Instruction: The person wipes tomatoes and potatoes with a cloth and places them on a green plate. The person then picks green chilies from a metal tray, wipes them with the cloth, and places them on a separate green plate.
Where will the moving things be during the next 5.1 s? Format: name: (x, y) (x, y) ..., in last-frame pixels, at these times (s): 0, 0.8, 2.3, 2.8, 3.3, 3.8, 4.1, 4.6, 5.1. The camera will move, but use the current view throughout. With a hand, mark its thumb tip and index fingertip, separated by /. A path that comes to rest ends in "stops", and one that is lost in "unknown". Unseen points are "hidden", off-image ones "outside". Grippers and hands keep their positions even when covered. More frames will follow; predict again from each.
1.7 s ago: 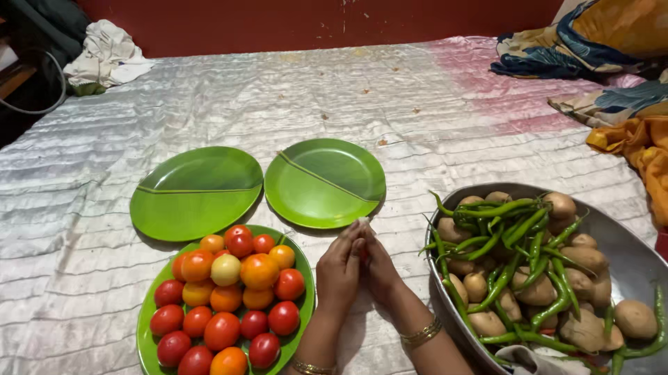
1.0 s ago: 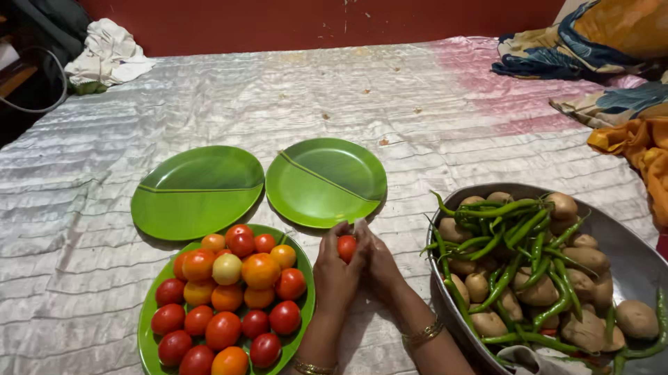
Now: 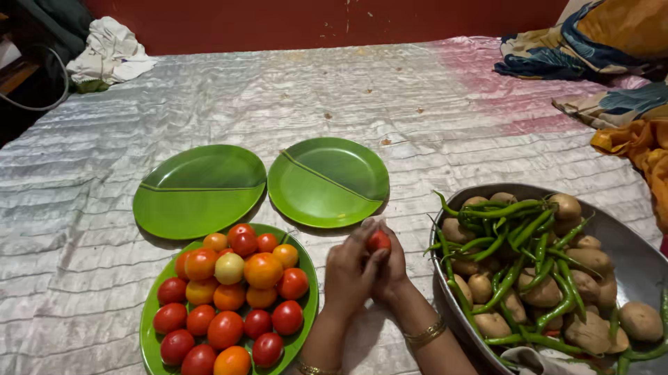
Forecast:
red tomato: (379, 243) (358, 239) (350, 239) (345, 243) (348, 239) (230, 252) (213, 270) hidden hidden
small white wiping cloth: (378, 222) (372, 225) (365, 229) (356, 225) (354, 228) (334, 260) stops
left hand: (383, 254)/(375, 224) (355, 236)/(353, 222) (344, 234)/(346, 220) (350, 235)/(346, 226) (351, 237)/(339, 226) (231, 251)/(204, 238) (214, 272)/(177, 254) (204, 270)/(180, 256) (196, 259)/(174, 247)
right hand: (384, 221)/(364, 233) (369, 236)/(346, 237) (362, 233)/(349, 229) (365, 232)/(342, 238) (361, 236)/(342, 245) (323, 261)/(316, 267) (315, 263)/(308, 267) (321, 263)/(314, 268) (320, 263)/(314, 265)

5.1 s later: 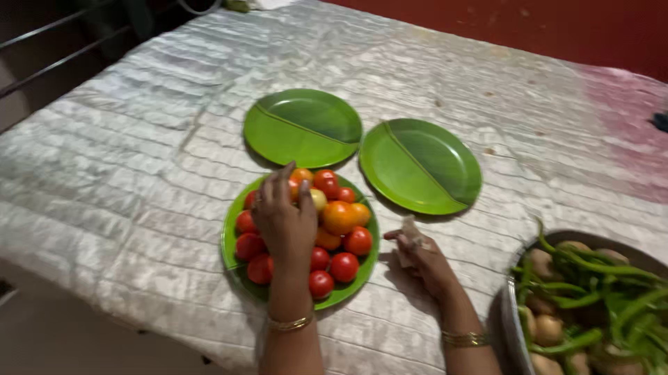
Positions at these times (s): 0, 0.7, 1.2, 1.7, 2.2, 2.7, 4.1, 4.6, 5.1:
small white wiping cloth: (410, 240) (406, 237) (399, 233) (423, 225) (446, 218) (474, 216) (462, 242) (469, 244) (452, 244)
dark green chili: (538, 275) (538, 275) (525, 258) (510, 241) (395, 199) (397, 204) (440, 246) (459, 254) (424, 209)
left hand: (305, 183)/(291, 165) (511, 251)/(524, 239) (532, 258)/(520, 247) (485, 206)/(492, 200) (373, 171)/(382, 168) (375, 178)/(385, 173) (455, 220)/(461, 219) (464, 224)/(470, 225) (399, 185)/(406, 181)
right hand: (399, 237)/(388, 237) (393, 235)/(381, 232) (389, 236)/(380, 235) (418, 222)/(410, 210) (432, 222)/(433, 217) (455, 226)/(467, 209) (494, 237)/(456, 223) (474, 235)/(449, 234) (443, 249)/(433, 254)

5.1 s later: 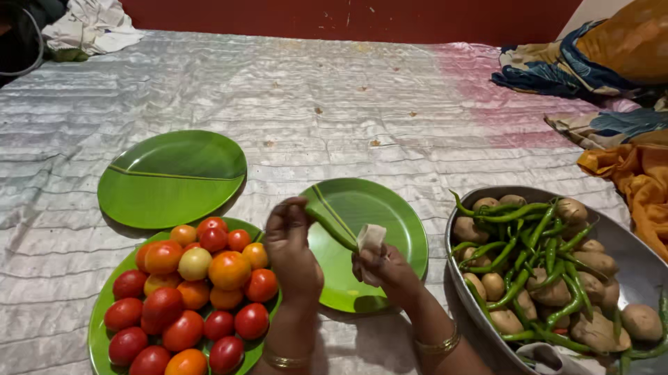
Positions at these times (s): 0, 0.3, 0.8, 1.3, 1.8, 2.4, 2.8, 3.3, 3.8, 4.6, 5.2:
small white wiping cloth: (371, 246) (384, 235) (399, 226) (414, 224) (403, 223) (376, 235) (374, 234) (365, 238) (356, 242) (375, 228) (365, 247)
dark green chili: (332, 224) (312, 228) (411, 239) (364, 219) (337, 204) (335, 207) (331, 203) stops
slender green chili: (462, 247) (462, 247) (462, 247) (462, 247) (462, 247) (462, 247) (462, 247) (462, 247) (462, 247) (433, 232) (382, 232)
left hand: (297, 210)/(303, 205) (261, 209)/(264, 204) (372, 231)/(368, 229) (331, 214)/(326, 216) (313, 205)/(308, 207) (320, 219)/(312, 216) (324, 207)/(295, 200) (382, 234)/(384, 218) (455, 269)/(449, 248) (378, 234)/(381, 221) (349, 237)/(350, 229)
right hand: (364, 254)/(358, 262) (375, 235)/(366, 244) (387, 234)/(378, 223) (407, 219)/(396, 219) (392, 217)/(385, 217) (362, 237)/(360, 236) (359, 237)/(357, 235) (356, 247)/(352, 240) (347, 249)/(352, 242) (367, 227)/(356, 231) (374, 229)/(355, 246)

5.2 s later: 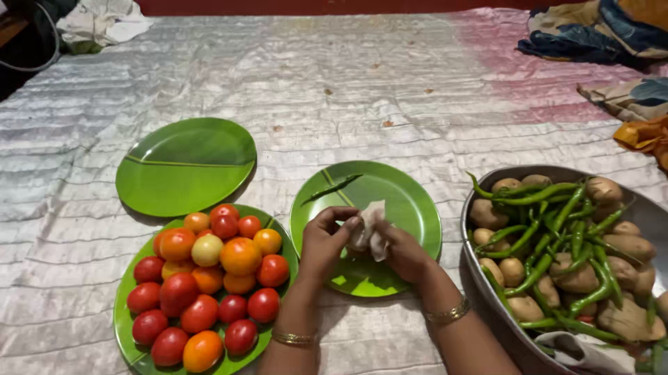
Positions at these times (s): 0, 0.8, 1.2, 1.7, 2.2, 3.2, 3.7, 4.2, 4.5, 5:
small white wiping cloth: (371, 228) (371, 222) (375, 219) (379, 215) (397, 209) (388, 209) (394, 207) (399, 205) (381, 212) (372, 225)
slender green chili: (380, 212) (340, 213) (334, 210) (340, 212) (382, 206) (402, 201) (394, 202) (360, 200) (347, 201) (346, 208)
left hand: (354, 219)/(355, 210) (314, 204)/(299, 192) (300, 205)/(284, 196) (323, 205)/(315, 196) (344, 214)/(343, 204) (364, 225)/(363, 216) (358, 217)/(355, 216) (331, 205)/(329, 202) (322, 204)/(320, 200) (335, 211)/(335, 207)
right hand: (380, 210)/(360, 227) (361, 222)/(359, 233) (364, 220)/(360, 228) (372, 218)/(368, 216) (391, 202)/(385, 199) (375, 211)/(373, 208) (383, 203)/(377, 202) (389, 199)/(386, 195) (373, 211)/(371, 207) (370, 234)/(373, 216)

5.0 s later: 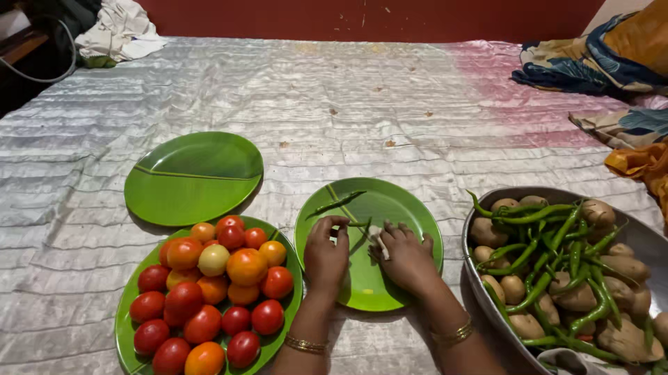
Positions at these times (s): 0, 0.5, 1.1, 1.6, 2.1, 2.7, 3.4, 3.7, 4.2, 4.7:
small white wiping cloth: (378, 242) (392, 277) (397, 253) (397, 252) (393, 251) (389, 226) (383, 222) (382, 227) (382, 240) (396, 225)
round green leaf-pattern plate: (368, 244) (388, 281) stops
slender green chili: (354, 224) (355, 222) (368, 224) (366, 222) (367, 227) (367, 231) (368, 237) stops
green chili: (497, 303) (497, 303) (497, 303) (497, 303) (497, 303) (497, 303) (497, 303) (497, 303) (535, 338) (437, 284)
left hand: (344, 227)/(344, 222) (342, 221)/(345, 214) (354, 229)/(358, 222) (352, 226)/(342, 209) (354, 229)/(346, 213) (362, 242)/(357, 226) (437, 273)/(446, 250) (495, 299)/(497, 293) (505, 303)/(510, 291) (413, 235)/(404, 213)
right hand: (376, 250)/(379, 233) (395, 288)/(407, 281) (389, 237)/(393, 220) (393, 239)/(393, 216) (390, 240)/(396, 206) (398, 238)/(397, 213) (381, 237)/(392, 230) (389, 229)/(392, 230) (385, 237)/(393, 241) (395, 226)/(392, 213)

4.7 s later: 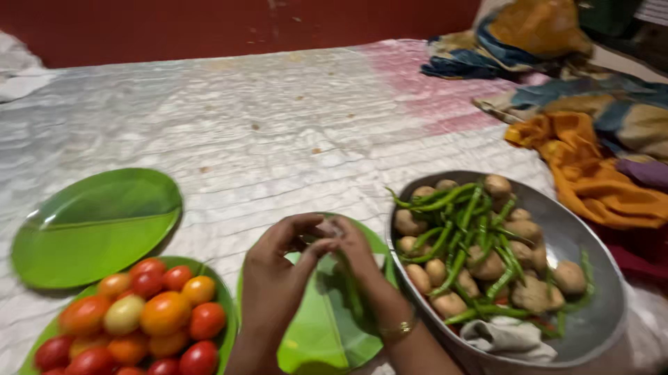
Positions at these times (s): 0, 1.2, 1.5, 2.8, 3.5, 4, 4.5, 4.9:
small white wiping cloth: (330, 228) (300, 231) (299, 230) (362, 225) (326, 226) (332, 234) (301, 246) (298, 239)
green chili: (353, 292) hidden hidden hidden (296, 260) (310, 259) (285, 280) hidden
left hand: (329, 244)/(318, 221) (299, 239)/(292, 222) (298, 238)/(300, 233) (345, 247)/(349, 255) (280, 230)/(294, 236) (337, 250)/(337, 234) (273, 225)/(282, 231) (272, 234)/(284, 229)
right hand: (328, 230)/(325, 217) (302, 250)/(299, 239) (299, 247)/(298, 242) (382, 206)/(364, 227) (330, 231)/(320, 222) (352, 228)/(342, 207) (313, 253)/(309, 244) (310, 267)/(304, 252)

